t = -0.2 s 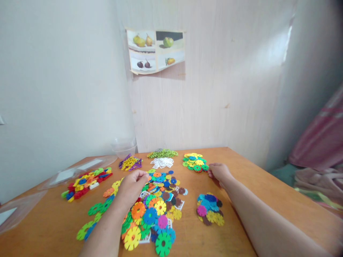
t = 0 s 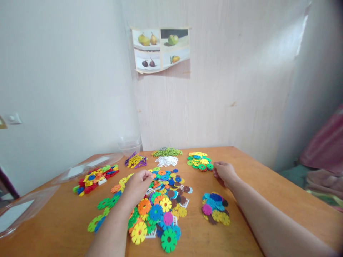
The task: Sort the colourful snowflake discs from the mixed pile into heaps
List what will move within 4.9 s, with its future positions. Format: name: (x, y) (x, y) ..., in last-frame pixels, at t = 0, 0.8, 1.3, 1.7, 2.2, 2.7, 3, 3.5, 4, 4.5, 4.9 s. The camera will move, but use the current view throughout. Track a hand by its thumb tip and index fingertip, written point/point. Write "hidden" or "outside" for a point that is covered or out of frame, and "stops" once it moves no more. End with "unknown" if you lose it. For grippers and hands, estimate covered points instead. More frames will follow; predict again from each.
yellow snowflake disc: (166, 204) (166, 204) (167, 203) (196, 165) (212, 166) (209, 167) (209, 167) (209, 167) (209, 167) hidden hidden
blue snowflake disc: (156, 212) (156, 212) (156, 212) (156, 212) (156, 212) (156, 212) (156, 212) (156, 212) (162, 201) (204, 164) (206, 164)
left hand: (154, 176)/(153, 179) (157, 199)/(161, 194) (156, 199)/(161, 193) (157, 196)/(160, 193) (157, 192)/(159, 192) (158, 192)/(159, 192) (158, 191)/(161, 191) (157, 190)/(160, 192) (159, 189)/(160, 192) stops
right hand: (214, 168)/(212, 168) (170, 208)/(171, 201) (172, 200)/(174, 200) (199, 165)/(200, 167) (216, 169)/(215, 167) (214, 168)/(214, 168) (202, 166)/(205, 168) (157, 231)/(155, 215) (166, 201)/(167, 205) (208, 165)/(207, 165) (212, 167)/(209, 164)

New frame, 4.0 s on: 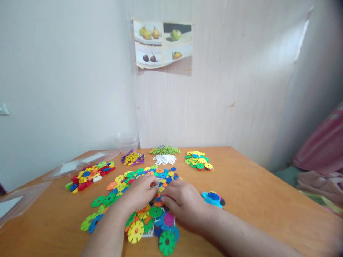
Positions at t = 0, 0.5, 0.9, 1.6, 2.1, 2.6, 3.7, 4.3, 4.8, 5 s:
blue snowflake disc: (160, 199) (203, 163) (204, 163) (202, 167) (202, 167) hidden hidden hidden hidden hidden
green snowflake disc: (156, 212) (156, 212) (156, 212) (156, 212) (155, 206) (203, 165) stops
large green snowflake disc: (167, 242) (167, 242) (167, 242) (167, 242) (167, 242) (167, 242) (165, 236) (169, 213) (172, 219) (172, 219)
small magenta snowflake disc: (169, 219) (169, 219) (169, 219) (169, 219) (169, 219) (169, 219) (169, 219) (168, 200) hidden hidden
right hand: (164, 199)/(165, 204) (206, 164)/(205, 164) (210, 166)/(207, 164) (168, 227)/(170, 214) (162, 206)/(165, 209) (205, 162)/(207, 165) (171, 241)/(169, 212) (173, 203)/(173, 201) (172, 194)/(171, 190) (171, 192)/(170, 191)

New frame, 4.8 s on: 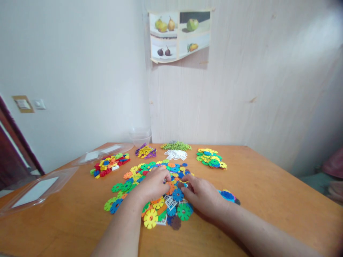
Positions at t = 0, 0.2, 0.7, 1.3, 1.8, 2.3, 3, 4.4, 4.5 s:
orange snowflake disc: (170, 188) (173, 184) (179, 179) (217, 159) (215, 159) (216, 159) (216, 159) hidden hidden
green snowflake disc: hidden hidden hidden (177, 183) (177, 183) (177, 183) (177, 183) (179, 177) (181, 177)
left hand: (166, 185)/(170, 183) (170, 180)/(172, 181) (178, 175)/(177, 177) (179, 172)/(179, 175) (178, 172)/(177, 175) (176, 177)/(177, 178) (173, 185)/(176, 182) (176, 173)/(177, 172) (178, 174)/(178, 173)
right hand: (184, 188)/(183, 184) (183, 185)/(182, 185) (182, 181)/(183, 183) (218, 160)/(221, 161) (218, 159)/(219, 159) (181, 199)/(185, 192) (182, 196)/(183, 192) (213, 160)/(216, 161) (202, 164)/(205, 166)

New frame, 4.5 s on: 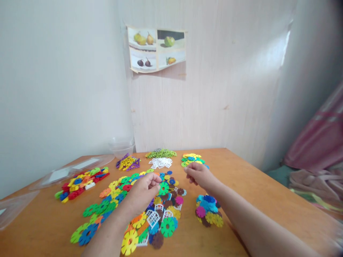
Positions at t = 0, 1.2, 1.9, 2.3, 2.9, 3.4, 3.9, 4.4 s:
green snowflake disc: (163, 188) (204, 168) hidden hidden hidden hidden hidden hidden
purple snowflake disc: hidden hidden (148, 198) (153, 196) (177, 174) (201, 165) (200, 166) (199, 168)
left hand: (160, 185)/(161, 184) (161, 181)/(160, 181) (149, 201)/(151, 195) (155, 193)/(155, 194) (163, 182)/(162, 181) (160, 179)/(159, 180) (153, 176)/(152, 178) (145, 172)/(145, 175)
right hand: (185, 171)/(188, 173) (208, 168)/(208, 166) (199, 165)/(199, 166) (184, 172)/(185, 174) (180, 174)/(183, 177) (202, 166)/(205, 167) (191, 168)/(191, 169) (152, 214)/(151, 217)

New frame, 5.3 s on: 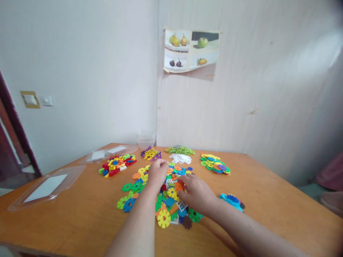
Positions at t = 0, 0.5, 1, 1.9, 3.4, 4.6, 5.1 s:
orange snowflake disc: (180, 186) (217, 162) (219, 166) (219, 166) hidden hidden hidden
yellow snowflake disc: (172, 193) (172, 193) (172, 193) (172, 192) (219, 164) (220, 164) hidden
yellow snowflake disc: hidden (178, 196) (178, 196) (178, 196) (178, 196) (178, 193) (204, 164)
left hand: (168, 162)/(168, 166) (170, 163)/(170, 168) (170, 164)/(170, 168) (170, 164)/(169, 168) (169, 164)/(169, 169) (175, 167)/(174, 172) (179, 166)/(177, 172)
right hand: (181, 191)/(179, 186) (216, 165)/(217, 162) (223, 164)/(223, 161) (172, 196)/(179, 190) (220, 165)/(222, 161) (178, 199)/(179, 190) (207, 164)/(208, 166)

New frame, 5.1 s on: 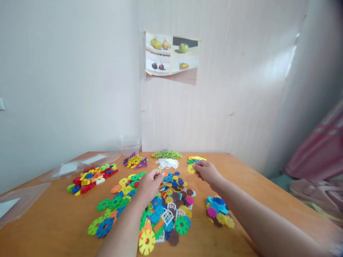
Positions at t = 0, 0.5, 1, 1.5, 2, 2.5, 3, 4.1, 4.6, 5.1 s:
yellow snowflake disc: (191, 168) (206, 167) stops
small magenta snowflake disc: (189, 201) (189, 201) (189, 201) (189, 201) (189, 201) (189, 201) (189, 201) (190, 193) (212, 195) hidden
left hand: (165, 173)/(163, 180) (161, 167)/(160, 173) (157, 168)/(156, 175) (151, 167)/(150, 174) (151, 167)/(149, 174) (155, 168)/(153, 174) (157, 180)/(156, 181) (153, 181)/(152, 183) stops
right hand: (194, 168)/(195, 169) (212, 168)/(211, 166) (209, 172)/(208, 175) (204, 174)/(210, 184) unknown

